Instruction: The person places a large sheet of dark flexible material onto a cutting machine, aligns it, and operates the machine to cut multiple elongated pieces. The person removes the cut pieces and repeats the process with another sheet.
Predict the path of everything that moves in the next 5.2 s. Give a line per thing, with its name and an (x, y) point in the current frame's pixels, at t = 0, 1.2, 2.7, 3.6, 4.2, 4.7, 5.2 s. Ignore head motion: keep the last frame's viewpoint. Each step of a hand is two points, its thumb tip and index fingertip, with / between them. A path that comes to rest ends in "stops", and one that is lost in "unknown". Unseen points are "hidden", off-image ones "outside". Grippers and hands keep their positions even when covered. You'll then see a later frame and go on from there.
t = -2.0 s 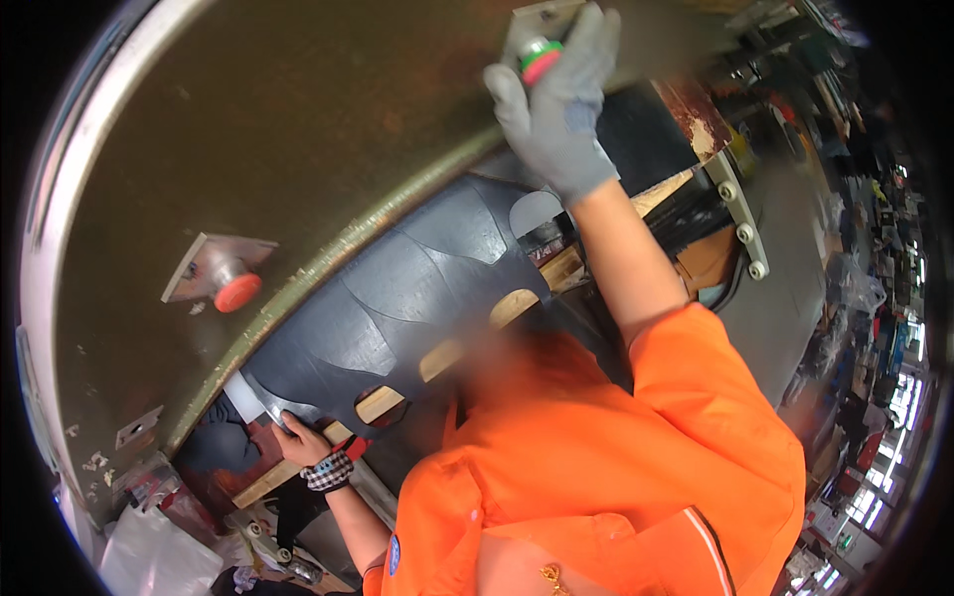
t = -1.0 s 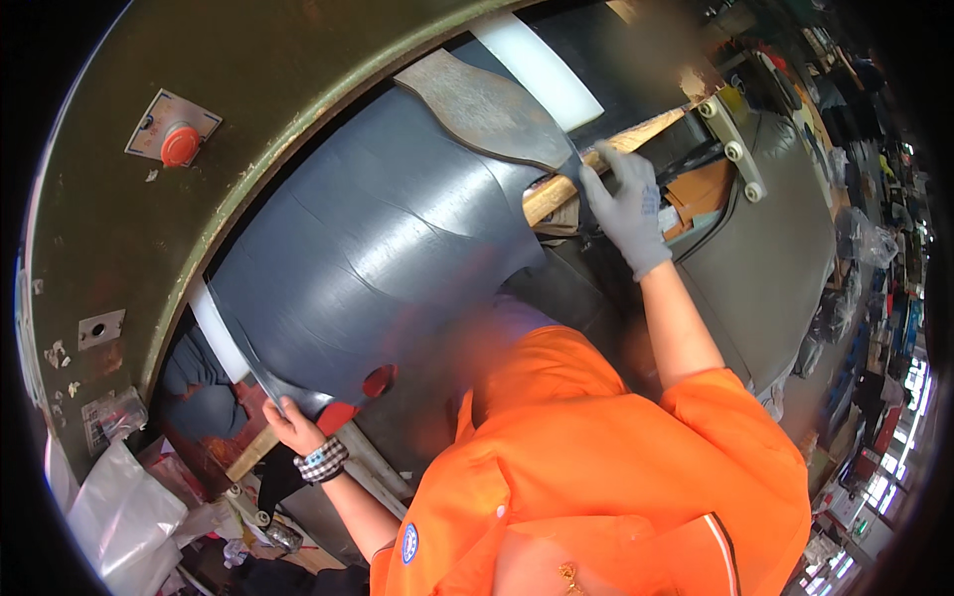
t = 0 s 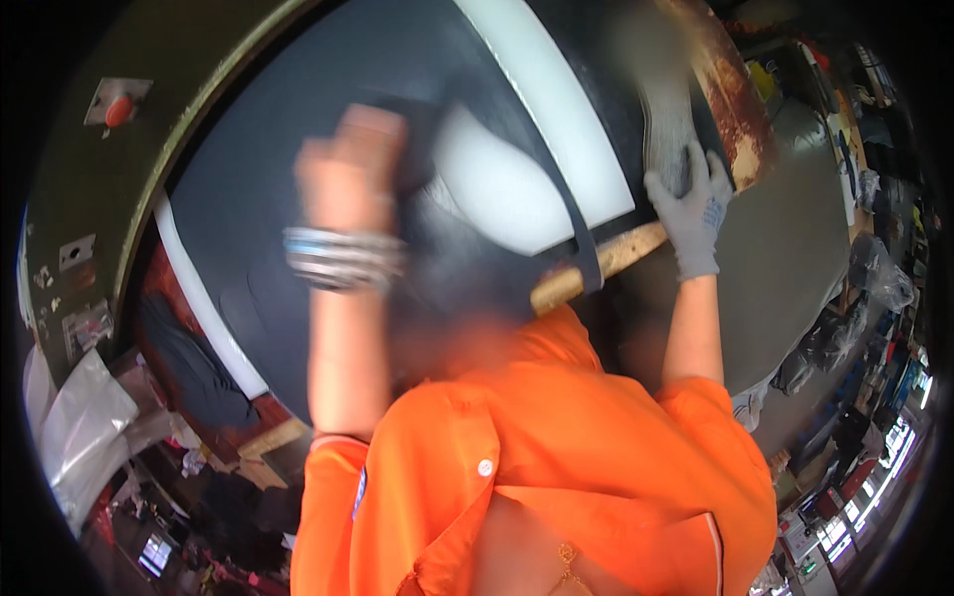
large dark flexible sheet: (358, 134) (304, 186) (291, 197) (313, 180) (296, 155) (271, 122) (248, 141)
insole-shaped metal cutting die: (668, 112) (567, 183) (676, 116) (259, 241) (234, 225) (222, 165) (222, 165)
white cutting board on sliding wooden tray: (380, 134) (380, 134) (380, 134) (372, 155) (346, 152) (313, 121) (295, 111)
bunch of dark cut insoles: (402, 156) (354, 254) (226, 318) (202, 308) stops
left hand: (408, 148)/(401, 136) (325, 383)/(292, 337) (242, 383)/(214, 364) (270, 303)/(231, 297) (238, 277)/(207, 262) (213, 276)/(222, 288) (197, 252)/(211, 264)
right hand: (654, 176)/(687, 142) (374, 344)/(411, 359) (645, 141)/(672, 119) (298, 289)/(275, 227) (238, 237)/(223, 180) unknown

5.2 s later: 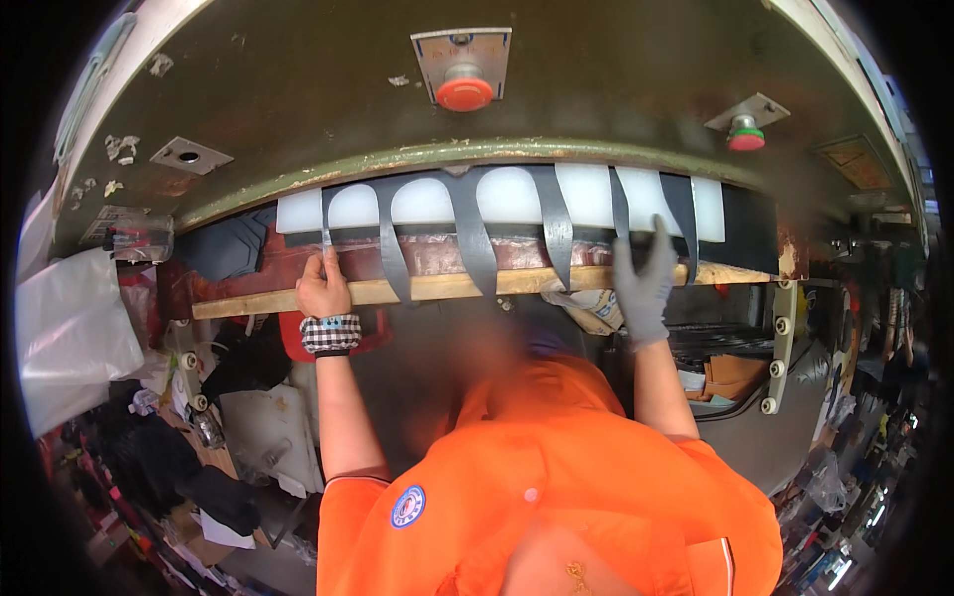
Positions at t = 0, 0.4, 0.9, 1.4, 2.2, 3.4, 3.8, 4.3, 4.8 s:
large dark flexible sheet: (470, 194) (511, 212) (514, 257) (463, 299) (482, 224) (473, 252) (476, 256) (477, 243) (460, 269)
insole-shaped metal cutting die: (429, 195) (429, 195) (391, 280) (472, 254) (511, 185) (490, 194) (498, 192) (485, 185) (477, 207)
white cutting board on sliding wooden tray: (504, 186) (511, 197) (503, 278) (484, 281) (506, 212) (497, 232) stops
left hand: (327, 247)/(330, 266) (327, 310)/(337, 317) (360, 403)/(362, 406) (368, 404)/(364, 404) (332, 290)/(334, 300) (336, 322)/(343, 332) (333, 318)/(339, 328) (332, 308)/(337, 316) (342, 339)/(346, 346)
right hand: (624, 232)/(662, 212) (628, 294)/(643, 271) (429, 368)/(429, 294) (519, 344)/(514, 269) (522, 229)/(562, 171) (502, 248)/(533, 189) (528, 245)/(550, 203) (502, 224)/(528, 160) (498, 266)/(522, 208)

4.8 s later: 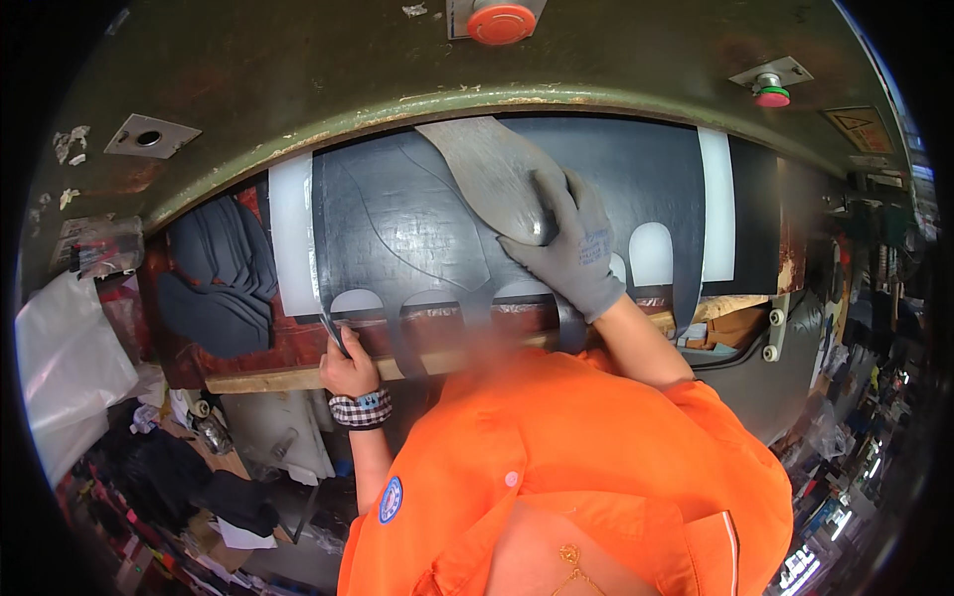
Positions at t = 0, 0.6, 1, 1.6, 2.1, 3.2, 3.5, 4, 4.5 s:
large dark flexible sheet: (470, 238) (477, 220) (479, 180) (488, 151) (452, 241) (517, 231) (500, 186) (470, 179) (511, 204)
insole-shaped metal cutting die: (492, 171) (505, 148) (543, 116) (543, 116) (488, 182) (605, 145) stops
white cutting board on sliding wooden tray: (504, 201) (502, 179) (494, 164) (504, 144) (515, 190) (515, 208) (498, 175) (484, 166) (496, 162)
left hand: (344, 327)/(349, 332) (329, 289)/(334, 298) (307, 230)/(309, 242) (297, 216)/(303, 226) (327, 321)/(332, 325) (343, 363)/(349, 364) (316, 288)/(319, 298) (288, 225)/(292, 248) (297, 299)/(313, 306)
right hand: (514, 234)/(541, 171) (514, 197)/(558, 133) (721, 88)/(743, 97) (608, 206)/(617, 195) (542, 248)/(570, 184) (674, 249)/(703, 198) (728, 94)/(791, 99) (694, 149)/(738, 150) (702, 261)/(708, 251)

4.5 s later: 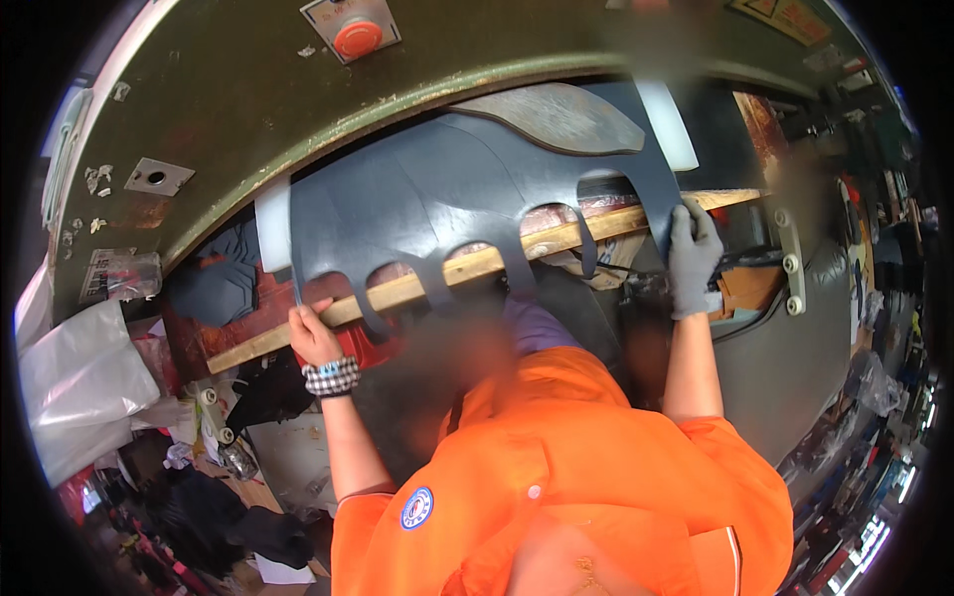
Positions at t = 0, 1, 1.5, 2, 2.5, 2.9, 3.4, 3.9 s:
large dark flexible sheet: (470, 186) (539, 317) (593, 350) (557, 330) (520, 322) (504, 342) (636, 518) outside
insole-shaped metal cutting die: (555, 118) (645, 246) (750, 282) (763, 291) stops
white cutting board on sliding wooden tray: (462, 156) (504, 217) stops
bunch of dark cut insoles: (447, 186) (482, 341) (559, 285) (561, 252) (212, 427) (248, 370) hidden hidden
left hand: (297, 301)/(313, 308) (486, 392)/(458, 365) (662, 359)/(636, 299) (628, 317)/(625, 282) (248, 450)/(229, 432) (392, 433)/(350, 409) (562, 464)/(578, 440) (504, 586)/(508, 591)
right hand: (677, 203)/(683, 194) (692, 312)/(684, 256) (734, 322)/(757, 304) (685, 349)/(708, 324) (701, 330)/(720, 315) (688, 341)/(698, 327) (684, 550)/(682, 547) outside

